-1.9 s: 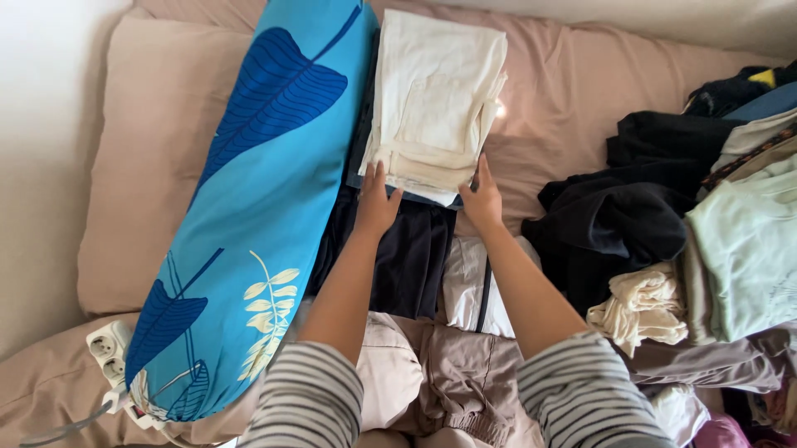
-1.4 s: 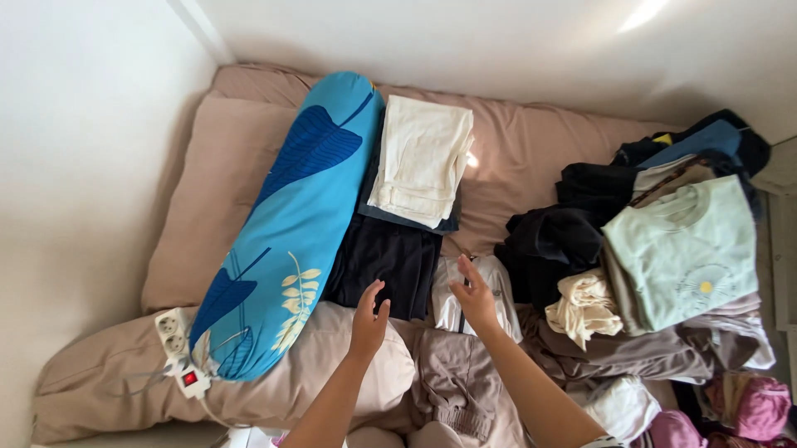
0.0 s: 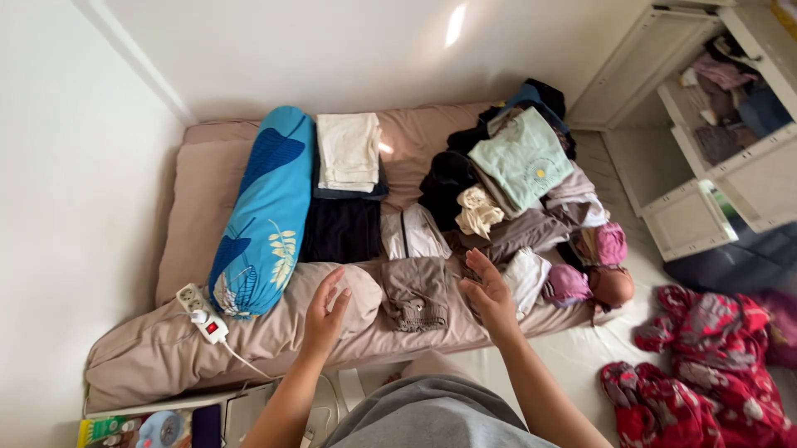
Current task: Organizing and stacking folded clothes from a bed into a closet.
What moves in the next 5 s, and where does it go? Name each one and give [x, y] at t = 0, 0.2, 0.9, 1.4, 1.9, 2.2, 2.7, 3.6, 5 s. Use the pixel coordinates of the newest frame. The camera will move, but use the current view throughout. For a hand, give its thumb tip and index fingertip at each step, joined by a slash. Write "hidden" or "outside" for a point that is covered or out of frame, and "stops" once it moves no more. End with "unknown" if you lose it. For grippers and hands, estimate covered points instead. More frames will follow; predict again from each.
left hand: [348, 291]/[342, 268] [377, 294]/[374, 272] [638, 361]/[643, 326] [794, 412]/outside outside outside outside outside outside
right hand: [465, 281]/[473, 249] [496, 303]/[508, 271] outside/[793, 425] outside outside outside outside outside outside

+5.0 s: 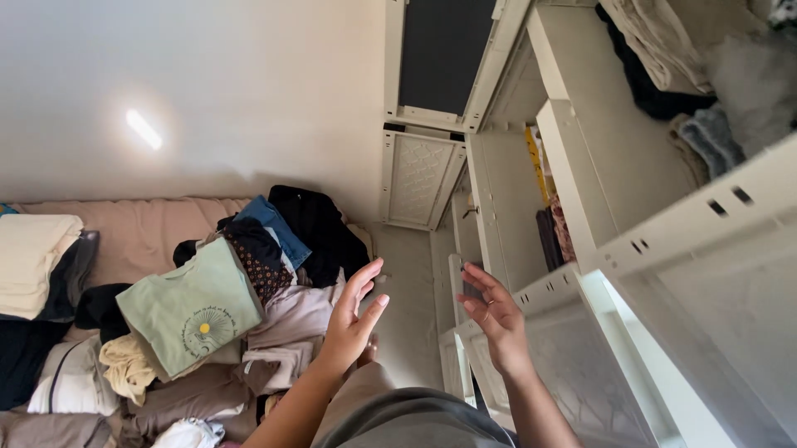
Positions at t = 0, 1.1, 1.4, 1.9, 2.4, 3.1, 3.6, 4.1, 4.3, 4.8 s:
folded beige elastic-waist pants: [666, 40] [666, 40] [666, 40] [666, 40] [666, 40] [647, 33] [646, 35] [617, 63] [608, 68] [571, 77]
left hand: [386, 300]/[379, 265] [456, 101]/[465, 77] [486, 82]/[497, 63] [522, 49]/[541, 26] [581, 32]/[600, 1] outside outside outside [600, 9]/outside [531, 32]/[548, 25]
right hand: [469, 303]/[470, 269] [487, 106]/[505, 83] [514, 89]/[533, 66] [548, 74]/[576, 52] [617, 78]/[645, 61] [634, 69]/[637, 67] [623, 67]/[629, 65] [601, 101]/[605, 99] [594, 103]/[598, 97] [606, 120]/[651, 108]

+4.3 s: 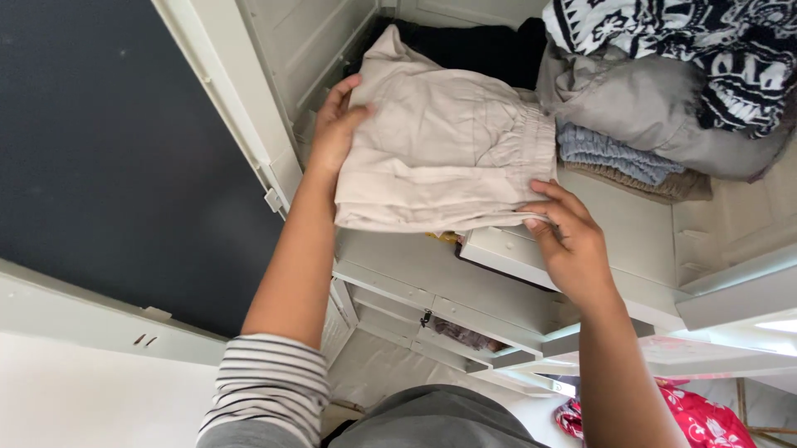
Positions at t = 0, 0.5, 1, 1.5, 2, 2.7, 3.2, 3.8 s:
folded beige elastic-waist pants: [446, 147] [442, 198] [431, 241] [431, 317] outside outside outside outside
left hand: [365, 106]/[359, 79] [359, 217]/[350, 180] [368, 311]/[373, 278] [223, 352]/[247, 297] outside/[303, 426] outside outside outside
right hand: [529, 221]/[522, 211] [547, 216]/[580, 171] [513, 231]/[577, 159] [480, 271]/[535, 184] [458, 330]/[446, 260] outside/[375, 440] outside outside

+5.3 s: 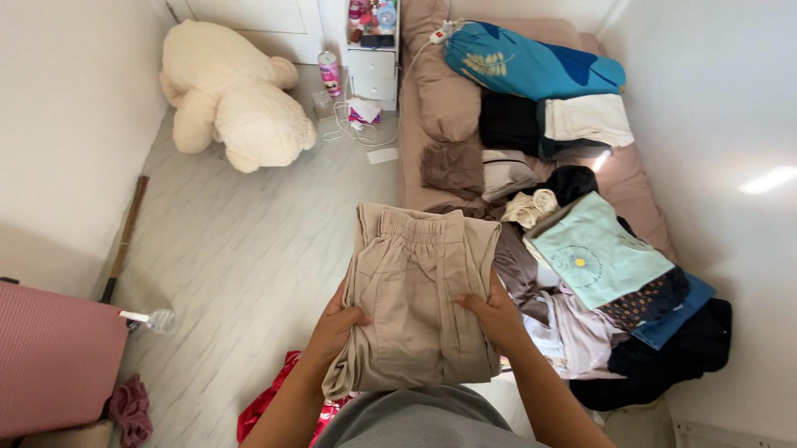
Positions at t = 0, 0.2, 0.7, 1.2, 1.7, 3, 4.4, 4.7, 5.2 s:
folded beige elastic-waist pants: [418, 299] [362, 286] [333, 239] [368, 152] [366, 74] outside outside outside outside
left hand: [364, 318]/[364, 266] [320, 311]/[319, 248] [298, 289]/[297, 229] [328, 215]/[334, 157] [329, 139]/[344, 89] [392, 12]/outside outside/[464, 10] [474, 17]/[486, 30] [503, 32]/[517, 40]
right hand: [460, 299]/[464, 263] [419, 285]/[426, 238] [399, 246]/[416, 192] [425, 195]/[444, 148] [425, 150]/[442, 111] [464, 58]/[485, 40] [495, 25]/[525, 31] [499, 59]/[526, 70] [525, 62]/[548, 70]

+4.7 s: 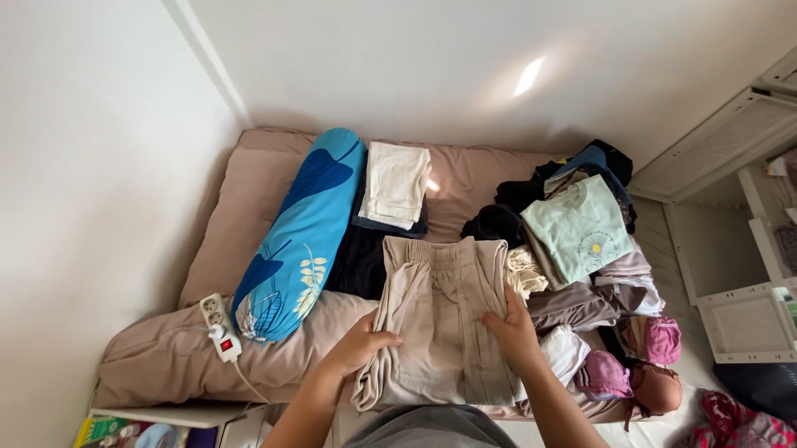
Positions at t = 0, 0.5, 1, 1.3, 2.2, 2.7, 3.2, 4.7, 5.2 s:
folded beige elastic-waist pants: [442, 324] [429, 277] [406, 228] [399, 207] [402, 160] [387, 168] stops
left hand: [398, 340]/[403, 319] [389, 288]/[391, 267] [373, 236]/[371, 220] [367, 217]/[368, 199] [372, 158]/[372, 157] [381, 198]/[377, 179] [379, 229]/[373, 215] [453, 313]/[460, 292] [603, 447]/[603, 410]
right hand: [482, 316]/[491, 279] [471, 276]/[473, 246] [434, 221]/[439, 206] [425, 206]/[427, 195] [429, 163]/[432, 155] [418, 212]/[424, 190] [413, 223]/[421, 200] [546, 372]/[563, 333] outside

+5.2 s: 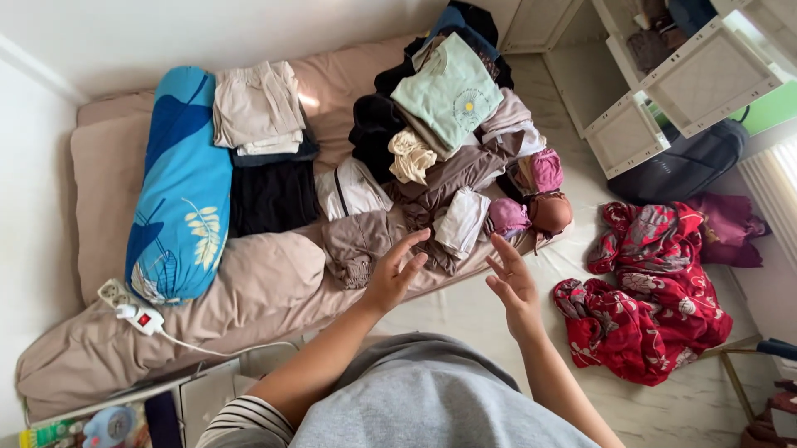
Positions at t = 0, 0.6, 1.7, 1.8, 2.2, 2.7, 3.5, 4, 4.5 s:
left hand: [423, 258]/[428, 236] [493, 266]/[500, 244] [608, 210]/[615, 187] [616, 207]/[619, 184] [687, 200]/[681, 180] [741, 161]/[730, 137] [723, 58]/[706, 48] [749, 10]/[728, 3] outside
right hand: [490, 279]/[498, 238] [561, 313]/[582, 271] [672, 268]/[708, 245] [683, 262]/[720, 238] [769, 250]/[795, 221] outside outside outside outside

